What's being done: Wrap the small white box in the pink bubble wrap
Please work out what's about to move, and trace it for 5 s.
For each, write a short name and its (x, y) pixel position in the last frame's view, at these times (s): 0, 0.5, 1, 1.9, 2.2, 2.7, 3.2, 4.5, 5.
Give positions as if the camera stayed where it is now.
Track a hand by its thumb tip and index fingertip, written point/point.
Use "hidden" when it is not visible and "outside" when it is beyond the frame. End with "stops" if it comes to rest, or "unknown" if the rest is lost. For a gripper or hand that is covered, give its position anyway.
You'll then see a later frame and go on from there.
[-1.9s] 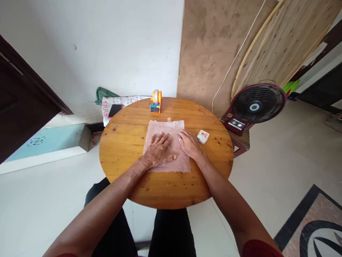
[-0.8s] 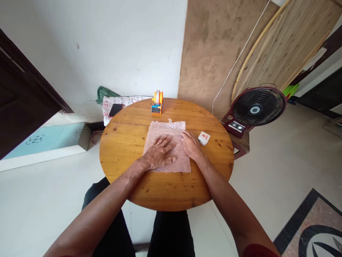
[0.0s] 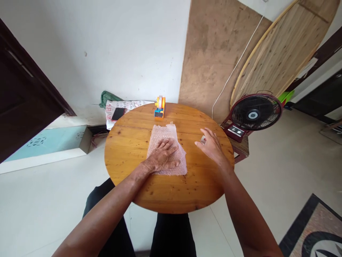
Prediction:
small white box with red label: (204, 140) (197, 139) (162, 143) (172, 147) stops
left hand: (178, 165)/(177, 148) (178, 165)/(177, 148) (178, 164)/(180, 149) (163, 148)/(168, 142) (161, 150)/(168, 142) (159, 150)/(167, 142) (158, 151)/(167, 142) (163, 174)/(167, 164) (165, 169)/(169, 168)
right hand: (197, 142)/(200, 130) (197, 143)/(195, 135) (161, 145)/(162, 140) (176, 154)/(172, 143) (174, 154)/(171, 145) (174, 155)/(171, 146) (174, 155)/(170, 145) (176, 154)/(170, 142) (176, 153)/(171, 143)

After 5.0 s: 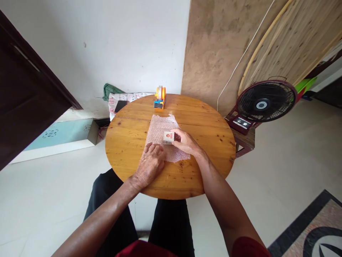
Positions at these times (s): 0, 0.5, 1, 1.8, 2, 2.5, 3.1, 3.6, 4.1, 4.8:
pink bubble wrap sheet: (167, 139) (167, 132) (168, 132) (167, 134) stops
left hand: (162, 158)/(166, 158) (166, 138)/(166, 139) (169, 134)/(167, 135) (169, 137)/(167, 138) (169, 137)/(167, 139) (168, 134)/(165, 134) (156, 140)/(147, 133) (168, 138)/(160, 140) (166, 135)/(162, 137) (163, 138)/(161, 139)
right hand: (174, 143)/(169, 134) (176, 139)/(173, 130) (175, 135)/(175, 136) (177, 136)/(176, 135) (177, 135)/(174, 133) (170, 139)/(170, 138) stops

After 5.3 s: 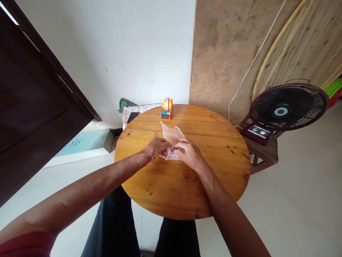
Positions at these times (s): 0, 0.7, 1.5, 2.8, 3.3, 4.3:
left hand: (172, 146)/(170, 147) (173, 152)/(177, 151) (172, 153)/(174, 155) (173, 153)/(173, 157) (173, 154)/(177, 154) (170, 153)/(175, 137)
right hand: (175, 149)/(174, 150) (179, 151)/(175, 149) (170, 131)/(173, 134) (187, 148)/(191, 155) (182, 144)/(186, 151) (177, 153)/(173, 153)

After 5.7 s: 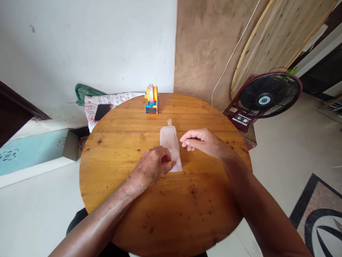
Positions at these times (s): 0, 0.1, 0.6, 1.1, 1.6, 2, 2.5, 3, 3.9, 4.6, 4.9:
pink bubble wrap sheet: (170, 148) (171, 149) (171, 149) (171, 149) (171, 149) (171, 147) (171, 147) (169, 146) (170, 150) (170, 154) (172, 162)
left hand: (172, 162)/(168, 165) (172, 162)/(168, 165) (173, 162)/(171, 161) (172, 162)/(174, 153) (173, 162)/(171, 160) (172, 162)/(172, 160) (172, 162)/(172, 160) (172, 162)/(175, 155) (172, 162)/(174, 158) (171, 160)/(162, 144) (167, 161)/(166, 160)
right hand: (186, 145)/(179, 145) (185, 146)/(180, 149) (180, 152)/(175, 153) (176, 153)/(171, 156) (182, 140)/(179, 138) (171, 140)/(176, 144) (173, 143)/(177, 145) (168, 143)/(173, 144) (171, 151)/(167, 146) (176, 157)/(174, 155) (181, 163)/(173, 162)

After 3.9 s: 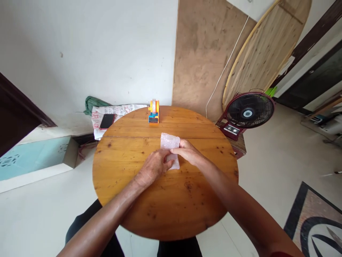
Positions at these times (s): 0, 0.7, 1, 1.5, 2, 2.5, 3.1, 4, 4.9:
pink bubble wrap sheet: (170, 151) (170, 153) (171, 158) (171, 167) (170, 168) (171, 156) (172, 155) (171, 159) (170, 152)
small white box with red label: hidden hidden hidden hidden hidden hidden (172, 158) (171, 161) (170, 151)
left hand: (171, 161)/(173, 158) (171, 159)/(163, 146) (168, 160)/(167, 159) (164, 172)/(172, 163) (162, 173)/(173, 163) (173, 159)/(171, 153) (177, 154)/(178, 148) (179, 157)/(178, 152) (168, 143)/(173, 144)
right hand: (171, 151)/(168, 147) (175, 156)/(173, 155) (179, 160)/(173, 160) (183, 171)/(171, 161) (182, 177)/(174, 161) (177, 166)/(172, 151) (178, 151)/(174, 149) (177, 152)/(174, 154) (178, 159)/(181, 140)

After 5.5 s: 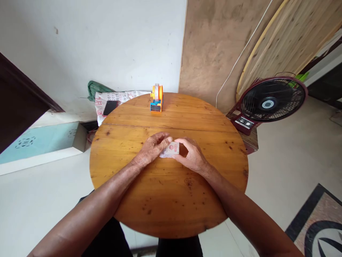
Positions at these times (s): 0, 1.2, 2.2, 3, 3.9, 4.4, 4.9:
left hand: (173, 140)/(171, 137) (157, 175)/(168, 169) outside/(36, 237) outside outside outside (151, 172)/(147, 157)
right hand: (174, 154)/(174, 143) (196, 133)/(194, 131) (194, 132)/(194, 130) (195, 132)/(194, 132) (193, 130)/(192, 131) (194, 131)/(193, 130) (187, 135)/(185, 130)

